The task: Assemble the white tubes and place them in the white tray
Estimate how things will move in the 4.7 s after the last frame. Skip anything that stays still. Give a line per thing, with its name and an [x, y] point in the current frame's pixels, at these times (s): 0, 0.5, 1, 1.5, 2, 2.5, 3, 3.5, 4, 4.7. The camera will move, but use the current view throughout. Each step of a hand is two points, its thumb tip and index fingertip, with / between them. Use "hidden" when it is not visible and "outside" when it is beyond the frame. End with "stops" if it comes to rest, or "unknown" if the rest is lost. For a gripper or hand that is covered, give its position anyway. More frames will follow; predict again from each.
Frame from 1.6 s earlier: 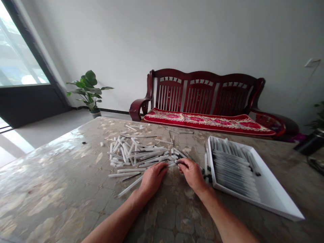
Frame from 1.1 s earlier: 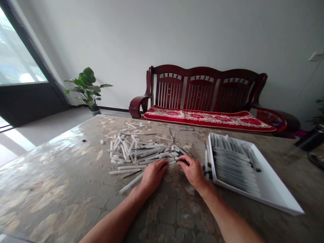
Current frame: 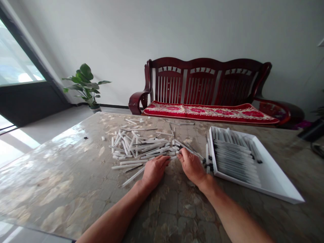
white pen tube: [173, 158] [174, 159] [174, 160] [158, 153] [164, 153] [165, 154] [168, 157] [222, 135] hidden hidden
left hand: [167, 161]/[171, 159] [168, 162]/[172, 160] [168, 163]/[172, 161] [154, 147]/[155, 148] [160, 148]/[156, 150] [162, 151]/[159, 152] [167, 155]/[165, 155] [172, 158]/[170, 155] [174, 158]/[172, 158] [176, 159]/[174, 161]
right hand: [178, 154]/[178, 157] [179, 155]/[179, 162] [176, 155]/[178, 165] [195, 159]/[193, 159] [181, 159]/[178, 156] [178, 159]/[173, 156] [175, 164]/[172, 165] [222, 137]/[219, 136] [261, 130]/[252, 130] [246, 134]/[238, 132]

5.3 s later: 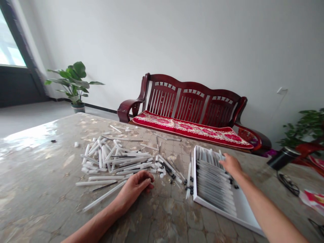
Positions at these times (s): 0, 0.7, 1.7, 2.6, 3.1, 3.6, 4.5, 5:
white pen tube: hidden hidden [146, 170] [146, 165] [147, 165] [159, 179] [150, 169] [151, 169]
black pen tip: hidden hidden hidden [168, 167] [170, 167] [158, 163] [163, 166] [160, 170]
left hand: [156, 180]/[154, 181] [150, 189]/[150, 192] [146, 175]/[149, 175] [140, 169]/[144, 167] [141, 170]/[145, 168] [151, 183]/[155, 182] [144, 175]/[147, 173] [144, 174]/[147, 173]
right hand: [221, 160]/[222, 156] [156, 163]/[158, 157] [183, 168]/[182, 169] [169, 166]/[167, 167] [172, 165]/[169, 167] [160, 164]/[156, 167] [163, 167]/[161, 166] [160, 172]/[158, 169]

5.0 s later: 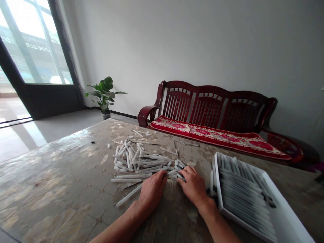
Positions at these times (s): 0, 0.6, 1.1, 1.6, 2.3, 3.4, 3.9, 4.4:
white pen tube: [171, 173] [169, 171] [171, 172] [173, 175] [171, 174] [173, 176] stops
black pen tip: [180, 175] [184, 170] [182, 175] [182, 172] [182, 169] hidden hidden hidden
right hand: [180, 177]/[178, 174] [187, 172]/[183, 170] [184, 176]/[180, 173] [185, 173]/[182, 172] [181, 171]/[179, 170] [179, 170]/[181, 182] stops

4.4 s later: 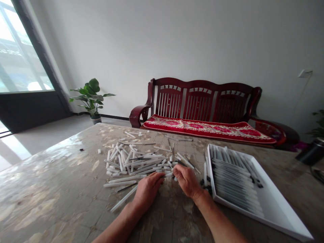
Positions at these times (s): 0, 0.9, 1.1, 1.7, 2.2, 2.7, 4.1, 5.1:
white pen tube: [169, 175] [169, 176] [168, 175] [154, 170] [156, 167] [158, 168] [159, 169] [242, 200]
left hand: [162, 178]/[167, 176] [163, 179]/[167, 178] [161, 178]/[166, 176] [153, 163]/[153, 165] [153, 164]/[150, 165] [153, 165]/[150, 166] [152, 166]/[150, 166] [165, 173]/[164, 171]
right hand: [172, 169]/[175, 178] [171, 169]/[176, 179] [170, 169]/[176, 180] [183, 168]/[178, 168] [179, 168]/[174, 167] [173, 171]/[165, 168] [168, 174]/[161, 171] [259, 206]/[254, 207]

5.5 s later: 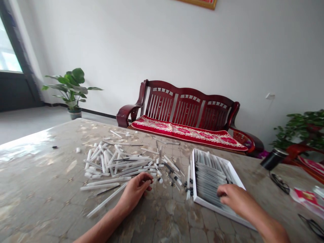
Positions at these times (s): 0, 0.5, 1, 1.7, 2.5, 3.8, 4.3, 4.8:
black pen tip: hidden hidden hidden hidden [163, 174] [173, 168] [169, 167] [157, 170]
left hand: [155, 181]/[153, 180] [152, 191]/[155, 194] [147, 171]/[149, 172] [142, 165]/[140, 169] [138, 165]/[136, 168] [144, 168]/[143, 168] [145, 167]/[142, 168] [146, 168]/[145, 169]
right hand: [226, 200]/[219, 200] [151, 169]/[147, 169] [152, 171]/[149, 172] [177, 172]/[175, 171] [165, 175]/[161, 176] [174, 167]/[170, 169] [166, 169]/[166, 169] [154, 171]/[155, 171]

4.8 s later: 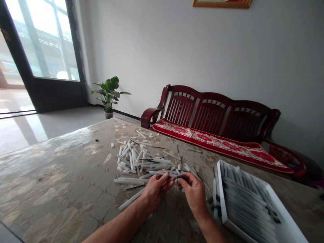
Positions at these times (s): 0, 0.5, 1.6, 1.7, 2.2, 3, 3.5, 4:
white pen tube: [169, 175] [170, 176] [172, 178] [173, 178] [172, 179] [176, 178] [167, 173] [166, 171]
left hand: [170, 173]/[168, 173] [170, 175]/[168, 175] [174, 176]/[170, 177] [174, 176]/[170, 177] [174, 178]/[171, 178] [170, 179]/[172, 178] [166, 168]/[164, 172] [168, 169]/[164, 171]
right hand: [178, 177]/[178, 177] [179, 178]/[177, 178] [180, 176]/[179, 185] [181, 175]/[180, 187] [180, 175]/[180, 186] [188, 173]/[185, 185] [183, 181]/[178, 178] [186, 172]/[186, 169]

